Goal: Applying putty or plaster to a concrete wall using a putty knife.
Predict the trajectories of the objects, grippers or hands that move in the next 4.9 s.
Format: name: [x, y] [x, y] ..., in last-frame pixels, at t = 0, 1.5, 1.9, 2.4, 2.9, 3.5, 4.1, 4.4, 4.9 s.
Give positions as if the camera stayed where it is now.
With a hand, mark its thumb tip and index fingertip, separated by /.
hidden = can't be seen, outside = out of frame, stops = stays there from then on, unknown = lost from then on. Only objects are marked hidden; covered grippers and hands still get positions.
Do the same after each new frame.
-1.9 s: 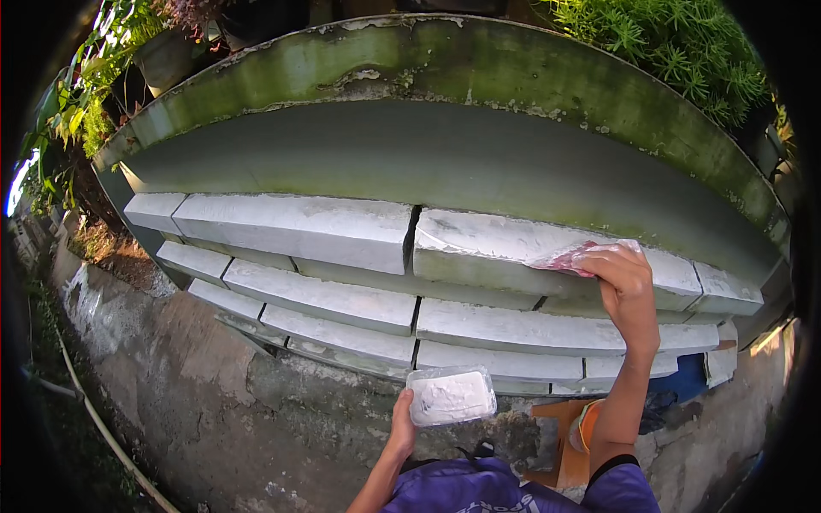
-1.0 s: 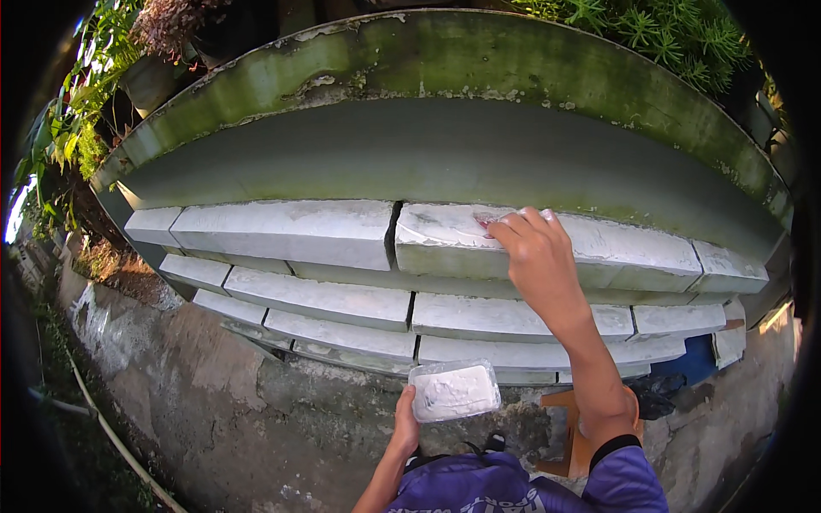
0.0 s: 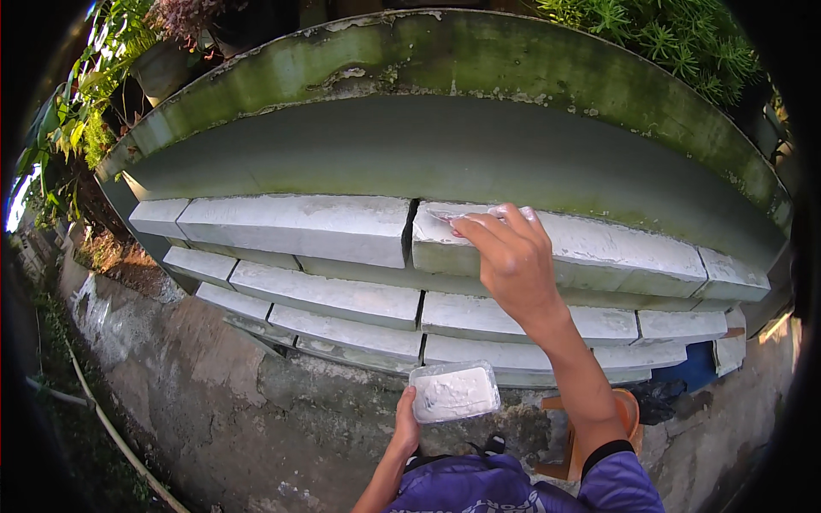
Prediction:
red plastic putty scraper: [467, 219] [521, 234] [576, 261] [576, 255] [564, 232] [541, 222] [505, 222] [519, 254] [547, 255]
right hand: [483, 238]/[463, 225] [522, 255]/[508, 239] [586, 282]/[572, 272] [577, 272]/[565, 262] [580, 252]/[566, 244] [551, 259]/[534, 246] [491, 248]/[486, 237] [503, 278]/[501, 270] [554, 283]/[541, 274]

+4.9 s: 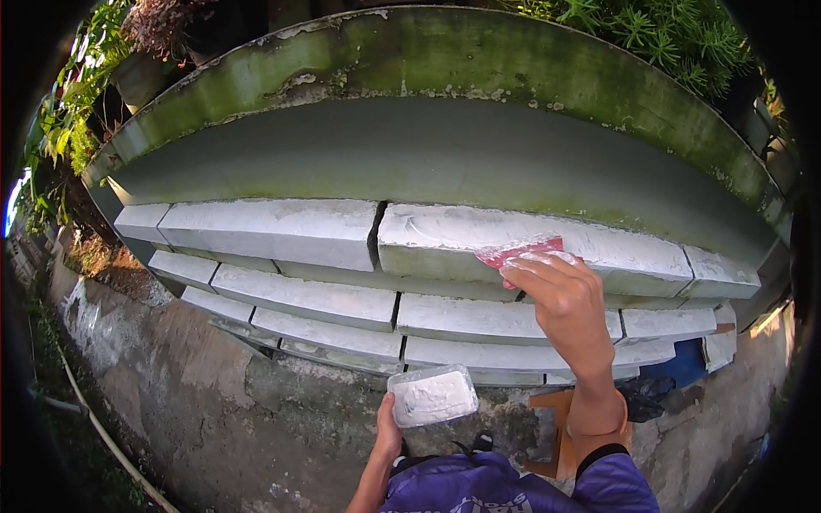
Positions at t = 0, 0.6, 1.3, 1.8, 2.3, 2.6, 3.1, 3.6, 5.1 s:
red plastic putty scraper: [521, 256] [563, 235] [587, 255] [449, 212] [512, 243] [523, 248] [454, 244] [561, 267] [485, 245]
right hand: [529, 285]/[515, 276] [573, 263]/[556, 249] [599, 279]/[584, 268] [441, 243]/[426, 230] [525, 271]/[503, 258] [524, 269]/[509, 254] [447, 280]/[441, 269] [558, 299]/[552, 286] [477, 278]/[475, 267]

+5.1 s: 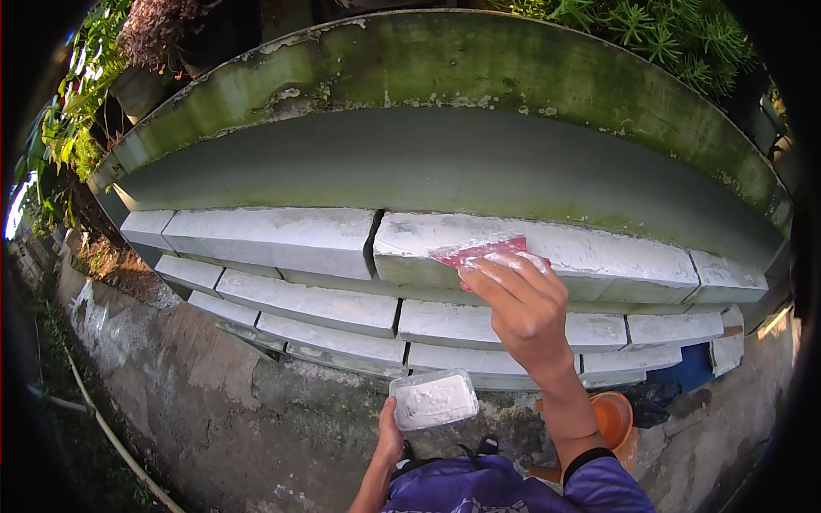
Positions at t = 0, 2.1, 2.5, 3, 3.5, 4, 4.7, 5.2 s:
red plastic putty scraper: [481, 255] [426, 223] [438, 265] [467, 271] [499, 269] [538, 279] [581, 250] [610, 257]
clear plastic tub of white putty: [434, 400] [433, 396] [430, 397] [432, 400] [436, 402] [441, 404] [452, 403] [464, 405]
left hand: [389, 398]/[407, 392] [386, 396]/[404, 391] [386, 397]/[404, 392] [389, 398]/[407, 394] [393, 399]/[412, 395] [399, 398]/[418, 394] [409, 396]/[427, 394] [421, 398]/[438, 393]
right hand: [473, 288]/[471, 278] [424, 250]/[408, 238] [436, 295]/[419, 283] [457, 304]/[457, 291] [491, 294]/[487, 281] [525, 310]/[525, 296] [568, 286]/[568, 270] [595, 289]/[597, 274]

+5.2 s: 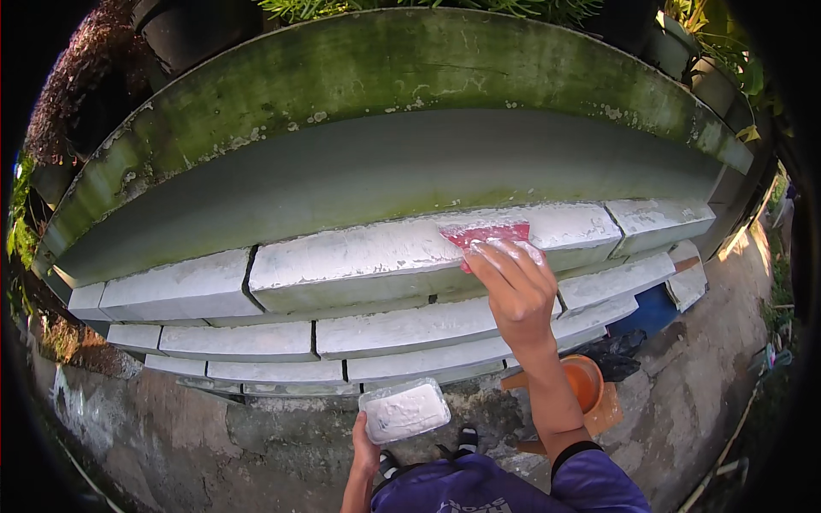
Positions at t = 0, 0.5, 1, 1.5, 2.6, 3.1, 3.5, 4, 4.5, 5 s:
red plastic putty scraper: [485, 237] [526, 236] [557, 239] [517, 246] [446, 255] [377, 235] [366, 242] [357, 237] [369, 243] [389, 272]
clear plastic tub of white putty: [404, 410] [422, 411] [431, 407] [433, 408] [415, 406] [409, 405] [398, 407] stops
left hand: [358, 413]/[377, 405] [376, 412]/[394, 405] [386, 410]/[403, 401] [387, 414]/[404, 405] [369, 415]/[386, 405] [363, 414]/[379, 405] [351, 416]/[369, 406] stops
right hand: [477, 275]/[472, 260] [517, 272]/[518, 257] [557, 268]/[552, 257] [505, 282]/[506, 267] [436, 291]/[434, 278] [368, 264]/[367, 258] [372, 264]/[356, 259] [373, 251]/[349, 249] [386, 253]/[364, 251] [395, 306]/[376, 297]

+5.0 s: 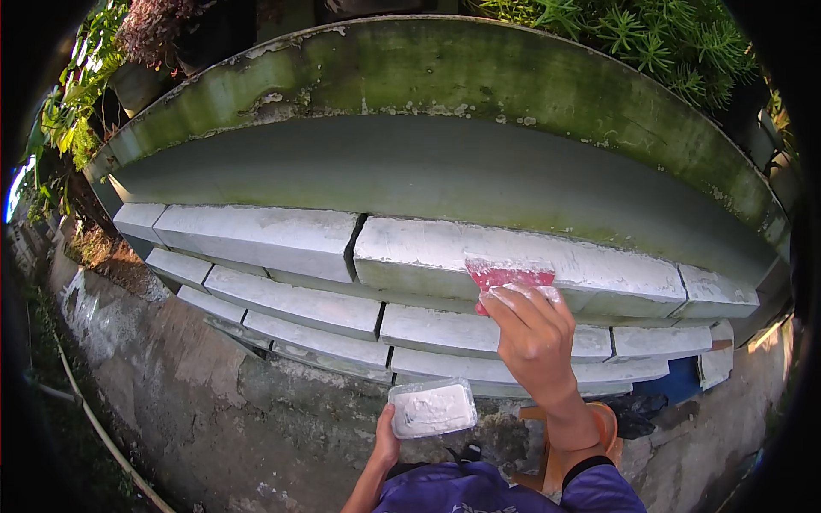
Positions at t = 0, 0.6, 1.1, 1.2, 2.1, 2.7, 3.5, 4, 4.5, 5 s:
red plastic putty scraper: [508, 277] [510, 302] [483, 382] [478, 388] [482, 408] [490, 390] [527, 382] [569, 253] [540, 284] [532, 277]
clear plastic tub of white putty: [432, 408] [436, 404] [457, 398] [464, 403] [480, 411] [477, 406] [466, 403] [459, 407] [453, 406] [450, 404]
left hand: [385, 406]/[404, 401] [389, 403]/[407, 397] [420, 391]/[433, 382] [428, 394]/[437, 385] [441, 402]/[449, 396] [433, 401]/[445, 395] [423, 398]/[440, 394] [414, 402]/[432, 398] [407, 400]/[425, 396] [405, 399]/[423, 395]
right hand: [502, 310]/[490, 297] [499, 344]/[496, 330] [492, 389]/[478, 376] [489, 390]/[474, 377] [484, 391]/[472, 379] [504, 367]/[496, 358] [544, 391]/[544, 364] [593, 286]/[598, 264] [543, 312]/[535, 290] [544, 300]/[529, 284]

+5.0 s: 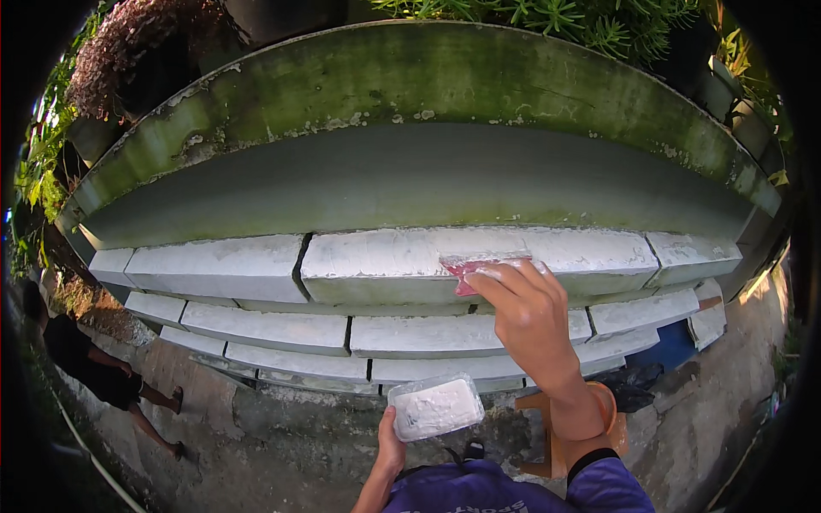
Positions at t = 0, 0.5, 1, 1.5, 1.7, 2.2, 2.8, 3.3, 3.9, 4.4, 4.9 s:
red plastic putty scraper: [482, 271] [483, 279] [503, 254] [516, 242] [510, 276] [503, 290] [484, 271] [521, 292] [496, 261] [534, 263] [572, 257]
clear plastic tub of white putty: [435, 407] [430, 405] [430, 405] [425, 403] [421, 405] [421, 407] [420, 408] [421, 409] [421, 412] [416, 412] [432, 412]
right hand: [499, 292]/[479, 278] [507, 297]/[487, 279] [522, 279]/[504, 261] [535, 266]/[519, 248] [528, 301]/[511, 283] [523, 310]/[505, 295] [496, 303]/[474, 289] [535, 322]/[517, 311] [508, 291]/[490, 275] [546, 299]/[533, 282] [577, 285]/[568, 270]

